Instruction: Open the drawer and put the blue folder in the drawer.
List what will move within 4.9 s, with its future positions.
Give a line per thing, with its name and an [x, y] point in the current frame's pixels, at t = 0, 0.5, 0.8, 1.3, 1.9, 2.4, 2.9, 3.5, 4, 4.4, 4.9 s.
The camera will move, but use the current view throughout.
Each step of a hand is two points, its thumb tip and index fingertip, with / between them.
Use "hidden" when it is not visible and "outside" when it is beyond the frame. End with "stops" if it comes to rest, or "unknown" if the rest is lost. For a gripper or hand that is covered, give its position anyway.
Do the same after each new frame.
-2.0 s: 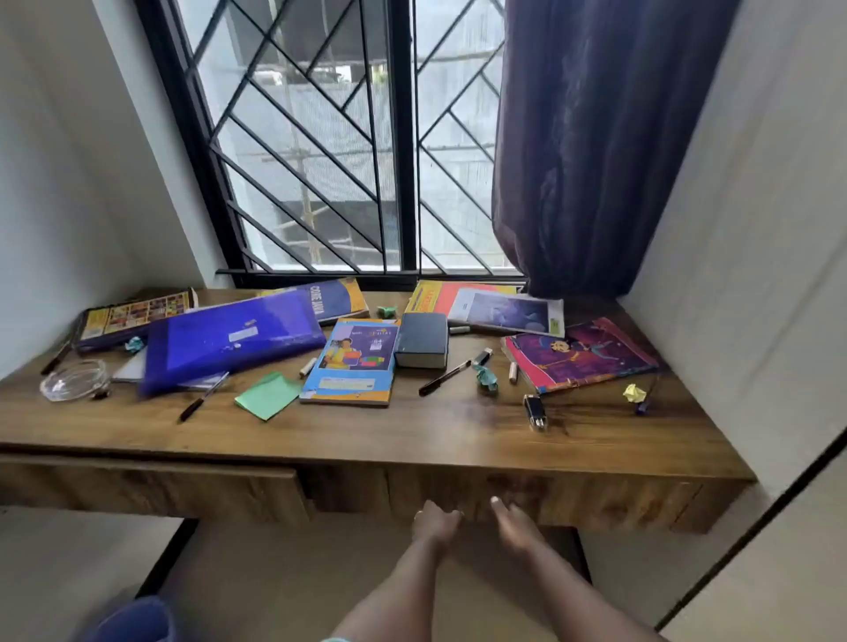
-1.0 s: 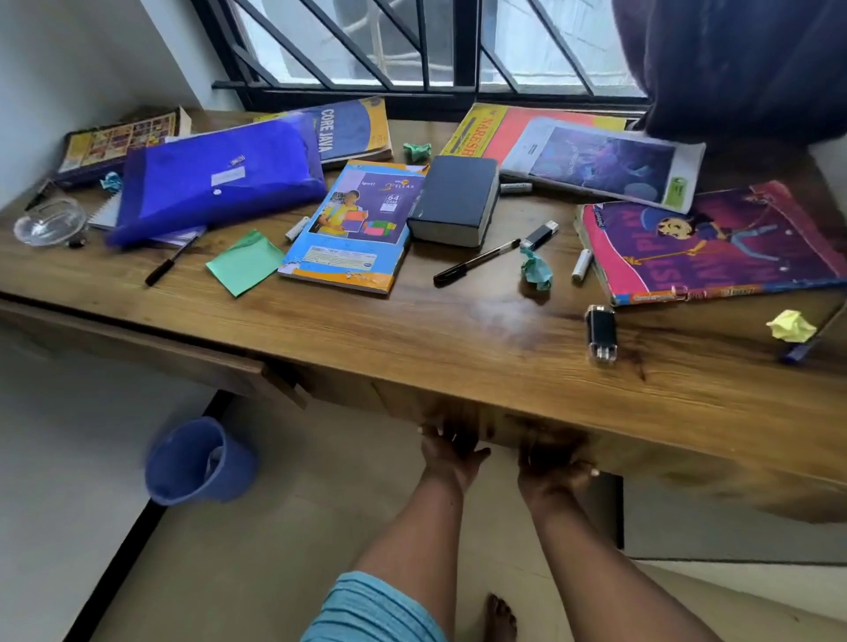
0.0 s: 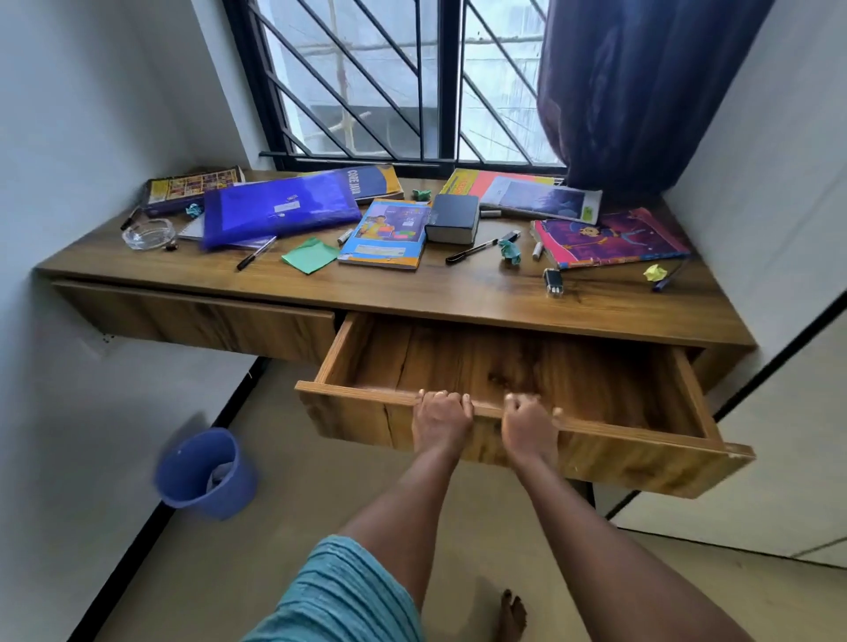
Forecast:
wide wooden drawer: [519, 404] [506, 426] [499, 450] [501, 451] [516, 394] stops
blue plastic folder: [281, 208] [281, 208] [281, 208] [281, 208] [281, 208] [281, 208] [281, 208] [280, 199] [244, 179] [194, 232] [223, 322]
left hand: [467, 391]/[459, 404] [454, 479]/[442, 485] [443, 542]/[430, 549] [443, 580]/[424, 595] [297, 448]/[292, 463] [140, 331]/[155, 323] [167, 263]/[174, 257] [213, 227]/[213, 240] [166, 218]/[163, 220] outside/[68, 253] [79, 339]/[103, 315]
right hand: [515, 395]/[516, 396] [497, 481]/[501, 493] [488, 569]/[500, 588] [488, 611]/[493, 577] [359, 465]/[369, 478] [207, 334]/[197, 337] [250, 237]/[254, 240] [289, 208]/[303, 215] [263, 202]/[265, 182] [231, 239]/[218, 223] [295, 318]/[282, 310]

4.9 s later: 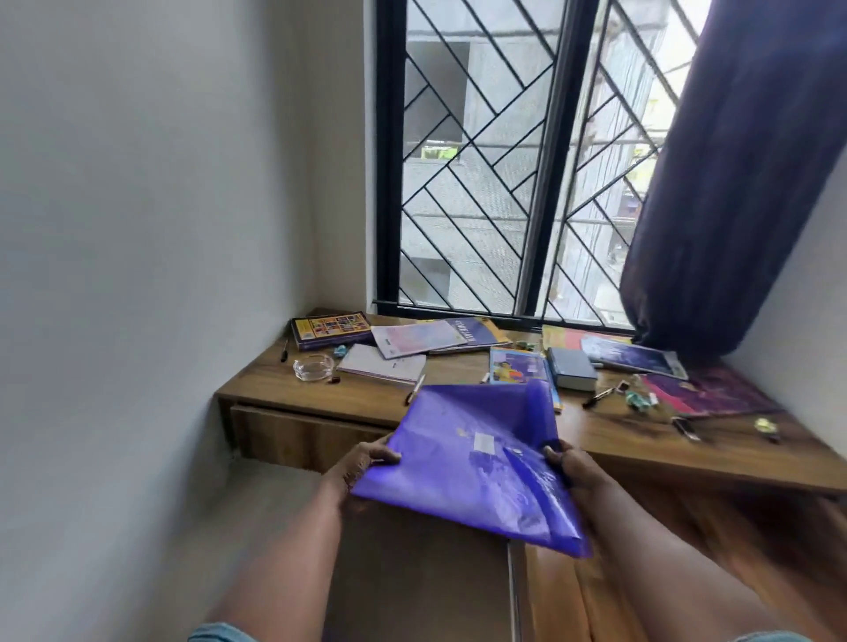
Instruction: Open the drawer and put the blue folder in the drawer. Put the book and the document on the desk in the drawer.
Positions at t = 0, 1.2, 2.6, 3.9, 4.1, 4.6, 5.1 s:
blue plastic folder: [476, 457] [729, 617] [726, 563] stops
left hand: [395, 468]/[416, 448] [700, 582]/[689, 587] [715, 561]/[689, 554] [519, 482]/[513, 472] [514, 448]/[507, 440] [519, 408]/[494, 395] [510, 407]/[491, 392]
right hand: [546, 456]/[536, 449] outside [765, 576]/[744, 560] [559, 490]/[564, 455] [562, 448]/[570, 422] [550, 402]/[556, 405] [544, 388]/[553, 390]

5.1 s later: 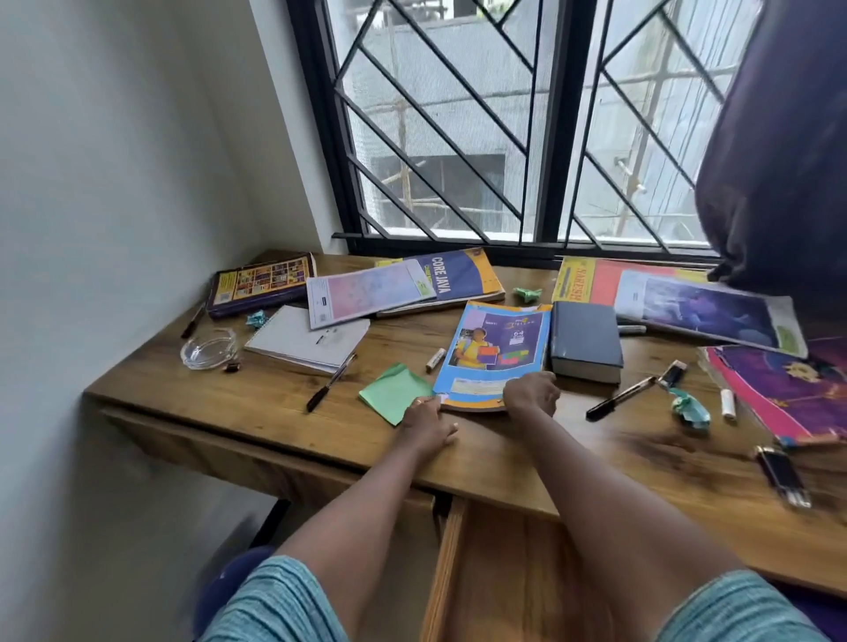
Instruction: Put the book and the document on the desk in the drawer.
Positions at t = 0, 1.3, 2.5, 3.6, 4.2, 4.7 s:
blue and orange notebook: [495, 355] [420, 566] outside outside [791, 631] [791, 631]
pink cartoon book: [787, 388] [787, 388] [787, 388] [787, 388] [787, 388] [811, 385]
left hand: [457, 423]/[437, 391] outside outside outside [832, 466]/[822, 436] [826, 446]/[801, 433]
right hand: [522, 387]/[543, 385] outside/[481, 613] outside outside outside outside

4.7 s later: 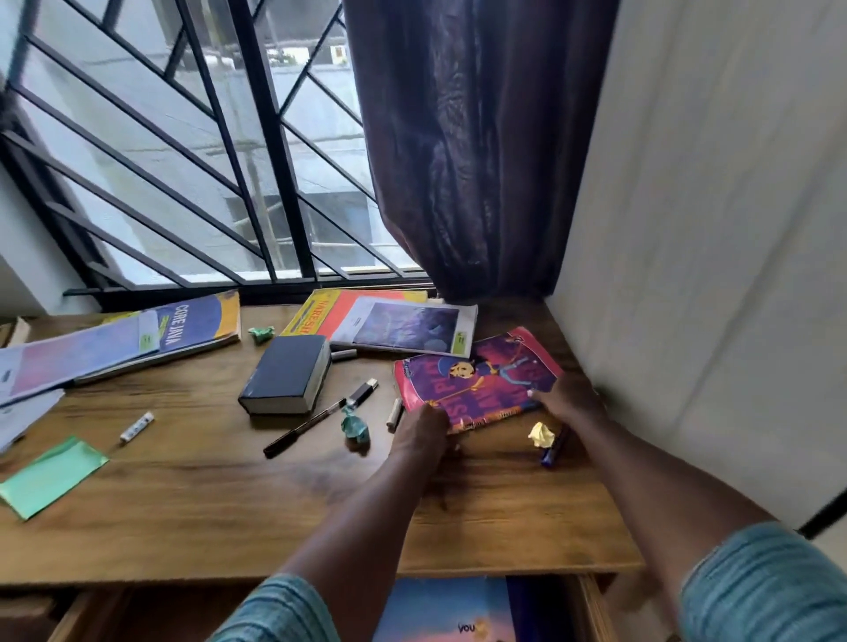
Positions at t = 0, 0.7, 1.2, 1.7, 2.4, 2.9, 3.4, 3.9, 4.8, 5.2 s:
pink cartoon book: [479, 380] [485, 370] [488, 346] [344, 426] outside outside outside outside [439, 601] [439, 601]
left hand: [451, 437]/[444, 428] [441, 431]/[438, 422] [427, 398]/[406, 381] [308, 488]/[302, 424] outside outside outside outside [393, 421]/[400, 397] [411, 387]/[424, 370]
right hand: [527, 393]/[556, 386] [547, 348]/[553, 346] [576, 300]/[569, 300] [432, 632]/[430, 481] outside outside outside outside [467, 421]/[465, 403] [462, 375]/[461, 359]

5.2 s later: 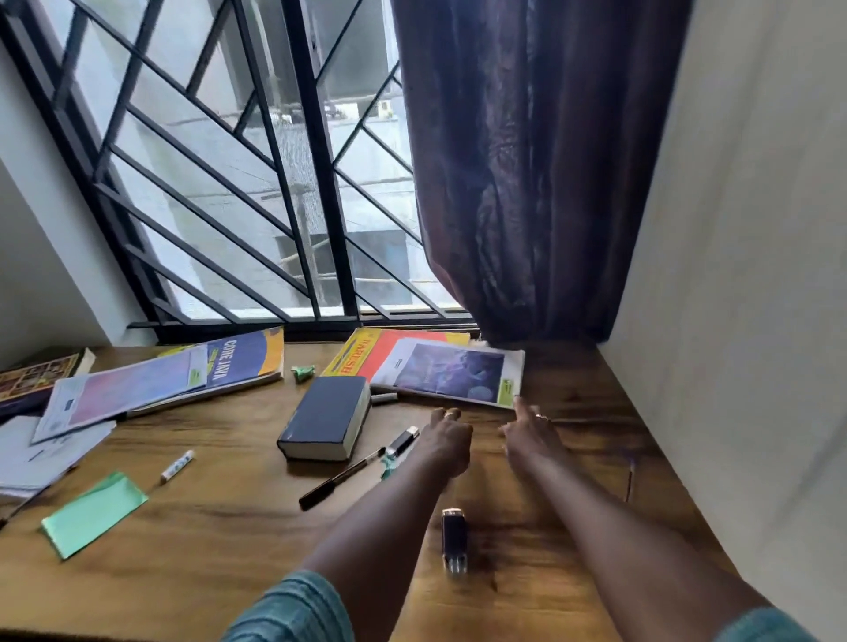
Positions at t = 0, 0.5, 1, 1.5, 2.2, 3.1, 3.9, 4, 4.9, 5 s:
dark purple notebook with white border: [449, 372] [449, 372] [451, 370] [425, 350] [405, 370] outside outside outside outside outside
left hand: [456, 440]/[469, 421] [464, 406]/[469, 391] [461, 406]/[465, 382] [454, 369]/[450, 354] [298, 370]/[278, 348] outside outside outside outside outside
right hand: [511, 429]/[510, 410] [499, 410]/[494, 407] [490, 410]/[488, 407] [485, 354]/[490, 364] [432, 433]/[489, 371] outside outside outside outside outside

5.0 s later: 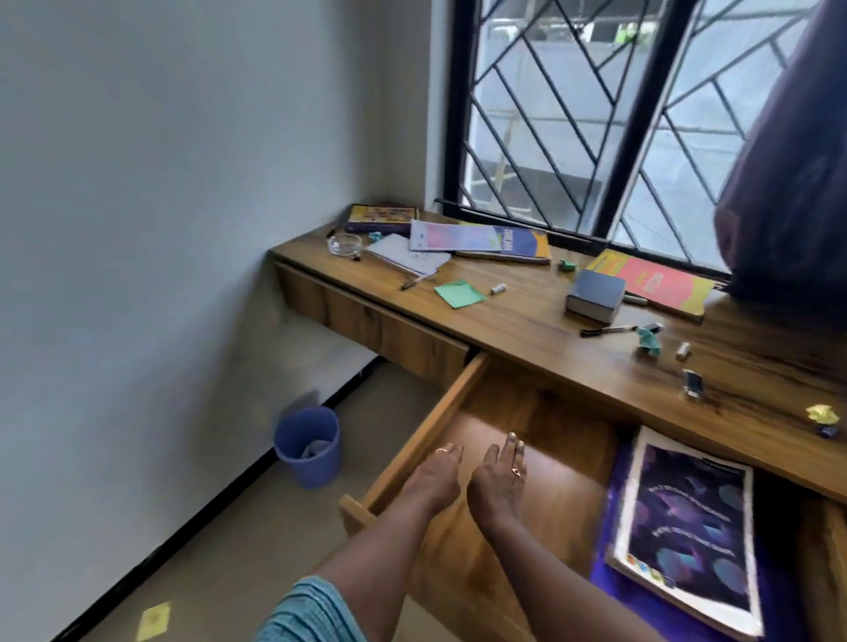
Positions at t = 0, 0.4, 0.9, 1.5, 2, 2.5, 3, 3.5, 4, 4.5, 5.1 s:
pastel Win or Learn notebook: [457, 237] [457, 237] [457, 237] [457, 237] [457, 237] [455, 236] [469, 202] [437, 220] [421, 288] [472, 371] [609, 509]
left hand: [448, 469]/[456, 437] [324, 415]/[327, 386] [300, 314]/[305, 294] [365, 253]/[369, 239] [424, 232]/[428, 234] [441, 250]/[445, 241] [448, 190]/[450, 189] [410, 194]/[412, 195] [392, 260]/[397, 265] [441, 333]/[441, 347] [557, 467]/[560, 472]
right hand: [489, 470]/[500, 436] [344, 409]/[365, 378] [319, 315]/[340, 295] [397, 261]/[412, 249] [449, 244]/[459, 238] [469, 255]/[469, 255] [471, 248]/[476, 238] [433, 245]/[437, 250] [428, 304]/[440, 307] [492, 391]/[500, 389] [645, 548]/[653, 547]

